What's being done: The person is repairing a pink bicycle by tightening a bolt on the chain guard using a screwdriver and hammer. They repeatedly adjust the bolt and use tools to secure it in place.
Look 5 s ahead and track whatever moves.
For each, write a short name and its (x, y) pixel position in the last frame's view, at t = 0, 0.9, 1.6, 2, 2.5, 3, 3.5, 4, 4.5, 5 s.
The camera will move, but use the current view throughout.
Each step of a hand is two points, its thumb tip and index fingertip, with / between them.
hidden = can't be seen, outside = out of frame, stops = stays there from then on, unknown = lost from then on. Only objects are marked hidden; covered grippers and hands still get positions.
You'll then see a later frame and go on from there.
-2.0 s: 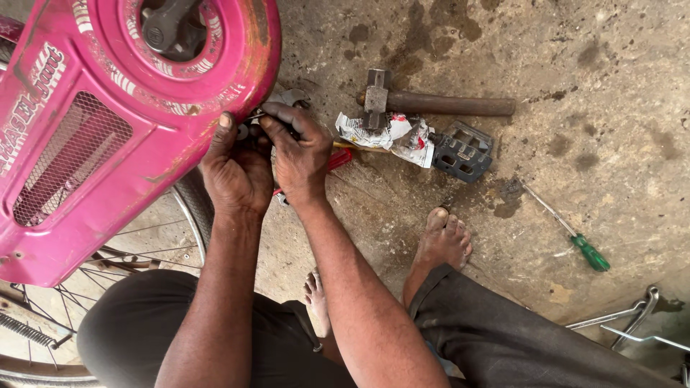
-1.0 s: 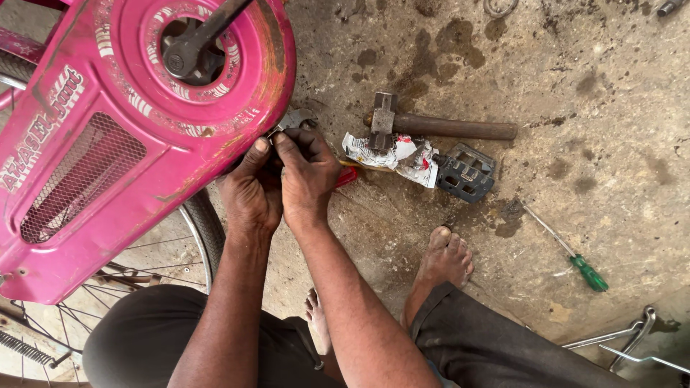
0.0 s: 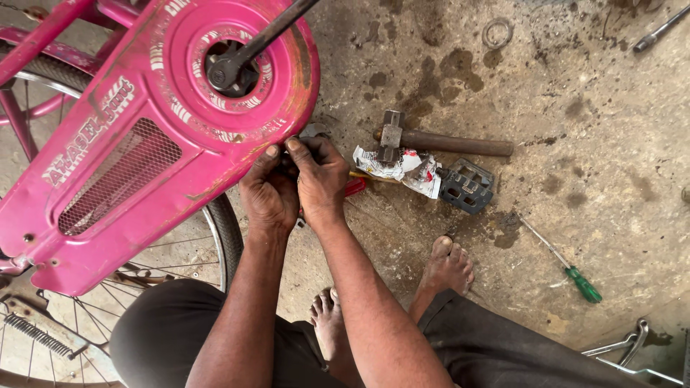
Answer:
small metal washer: (285, 150) (293, 144) (326, 155) (333, 147) (313, 148) (291, 149) (292, 147) (290, 144) (288, 147) (294, 135)
left hand: (271, 149)/(270, 142) (280, 144)/(277, 138) (315, 156)/(319, 145) (323, 146)/(327, 140) (319, 159)/(320, 147) (282, 160)/(280, 152) (287, 157)/(280, 147) (278, 152)/(274, 144) (270, 142)/(272, 132) (274, 132)/(269, 121)
right hand: (292, 143)/(292, 146) (401, 115)/(401, 115) (482, 61)/(481, 59) (345, 160)/(344, 152) (330, 158)/(331, 149) (296, 157)/(297, 142) (298, 151)/(299, 136) (294, 149)/(299, 136) (302, 147)/(303, 137) (304, 136)/(304, 126)

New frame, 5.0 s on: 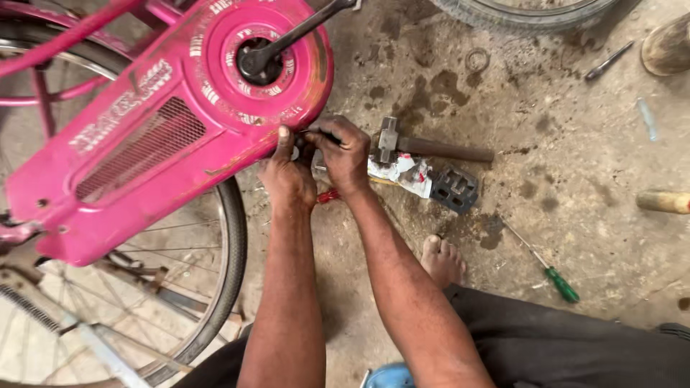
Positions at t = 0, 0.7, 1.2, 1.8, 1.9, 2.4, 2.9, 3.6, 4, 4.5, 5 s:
small metal washer: (303, 131) hidden hidden (314, 132) (312, 132) (314, 134) (313, 133) (311, 133) (307, 137) (309, 138) (349, 181)
small metal washer: (294, 153) hidden hidden hidden hidden hidden hidden hidden hidden hidden (281, 140)
left hand: (284, 130)/(278, 121) (294, 137)/(281, 125) (301, 138)/(299, 131) (297, 139)/(301, 130) (301, 141)/(301, 132) (307, 144)/(299, 136) (309, 146)/(300, 138) (301, 144)/(299, 134) (291, 134)/(291, 126) (291, 137)/(296, 133) (255, 117)/(270, 103)
right hand: (312, 134)/(313, 124) (316, 136)/(317, 130) (317, 141)/(320, 132) (317, 138)/(320, 127) (319, 138)/(320, 127) (322, 137)/(320, 136) (316, 139)/(319, 132) (315, 136)/(317, 131) (312, 141)/(316, 137) (314, 143)/(319, 139) (345, 179)/(350, 177)

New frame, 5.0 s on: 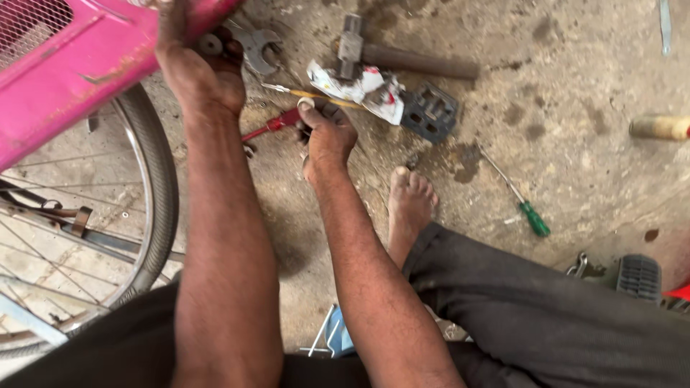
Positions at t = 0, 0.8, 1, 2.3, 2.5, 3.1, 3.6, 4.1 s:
small metal washer: (306, 105) (274, 59) (241, 49) (245, 28) (254, 27) (258, 28) (261, 28) hidden
left hand: (167, 8)/outside outside/(184, 0) outside/(192, 1) (210, 14)/(225, 25) (211, 14)/(222, 25) (218, 12)/(225, 21) (227, 14)/(236, 21) (231, 16)/(239, 20)
right hand: (302, 102)/(308, 99) (274, 66)/(279, 53) (251, 58)/(250, 44) (258, 32)/(257, 22) (263, 35)/(268, 21) (260, 38)/(258, 33) (263, 36)/(265, 24) (266, 34)/(264, 33)

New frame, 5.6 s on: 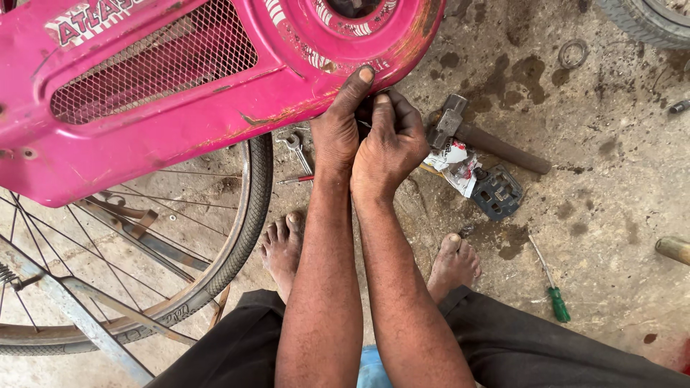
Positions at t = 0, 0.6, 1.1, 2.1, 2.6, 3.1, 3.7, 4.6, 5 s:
left hand: (365, 73)/(358, 72) (363, 74)/(359, 74) (363, 75)/(358, 73) (364, 76)/(359, 74) (363, 76)/(357, 77) (357, 76)/(361, 72) (348, 69)/(353, 64) (461, 129)/(457, 115) (505, 231)/(509, 193)
right hand: (387, 95)/(380, 89) (385, 93)/(382, 96) (382, 97)/(379, 93) (388, 98)/(381, 97) (382, 99)/(378, 97) (378, 102)/(382, 94) (364, 100)/(369, 92) (430, 102)/(411, 86) (469, 127)/(460, 102)

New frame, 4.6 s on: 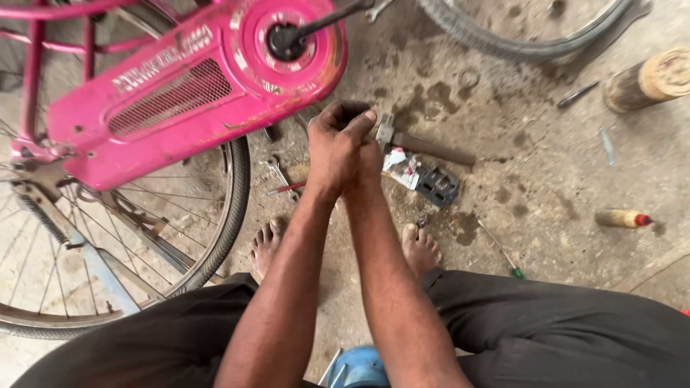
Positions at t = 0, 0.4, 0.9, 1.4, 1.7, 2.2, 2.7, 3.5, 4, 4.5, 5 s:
small metal washer: hidden hidden hidden hidden hidden hidden hidden (369, 162) (335, 142) (325, 129) (314, 116)
left hand: (367, 117)/(367, 112) (378, 154)/(378, 132) (548, 227)/(555, 209) (501, 186)/(499, 177) (370, 141)/(368, 132) (352, 207)/(354, 199) (359, 203)/(356, 195) (346, 175)/(349, 181) (335, 185)/(331, 189) (286, 107)/(287, 102) (294, 109)/(297, 109)
right hand: (360, 115)/(345, 106) (366, 111)/(352, 93) (509, 127)/(475, 121) (497, 162)/(495, 154) (375, 137)/(372, 136) (361, 208)/(358, 203) (359, 200)/(355, 198) (376, 173)/(374, 167) (339, 149)/(341, 144) (320, 125)/(318, 117) (320, 118)/(319, 112)

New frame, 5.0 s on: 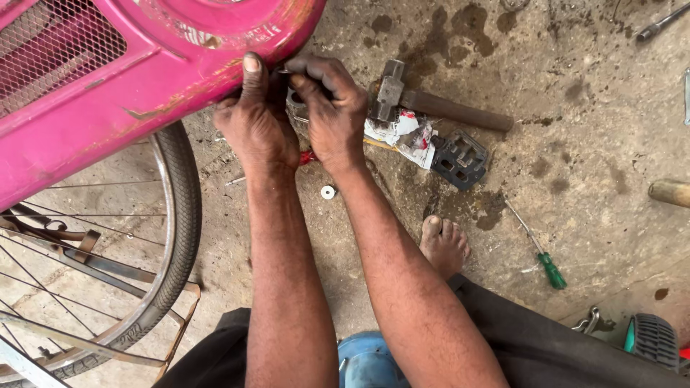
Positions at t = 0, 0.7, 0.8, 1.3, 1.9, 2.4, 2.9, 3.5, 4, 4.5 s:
small metal washer: (285, 72) (290, 69) (289, 70) (295, 62) hidden hidden hidden hidden hidden hidden
left hand: (251, 65)/(256, 60) (257, 64)/(261, 61) (258, 65)/(261, 61) (261, 64)/(267, 59) (267, 64)/(270, 64) (269, 63)/(273, 66) (272, 65)/(267, 58) stops
right hand: (294, 75)/(291, 66) (299, 74)/(298, 61) (300, 75)/(300, 60) (306, 73)/(312, 59) (300, 75)/(298, 66) (308, 67)/(293, 57) (300, 70)/(297, 64) (298, 76)/(298, 70) (298, 71)/(297, 68) (305, 69)/(294, 74)

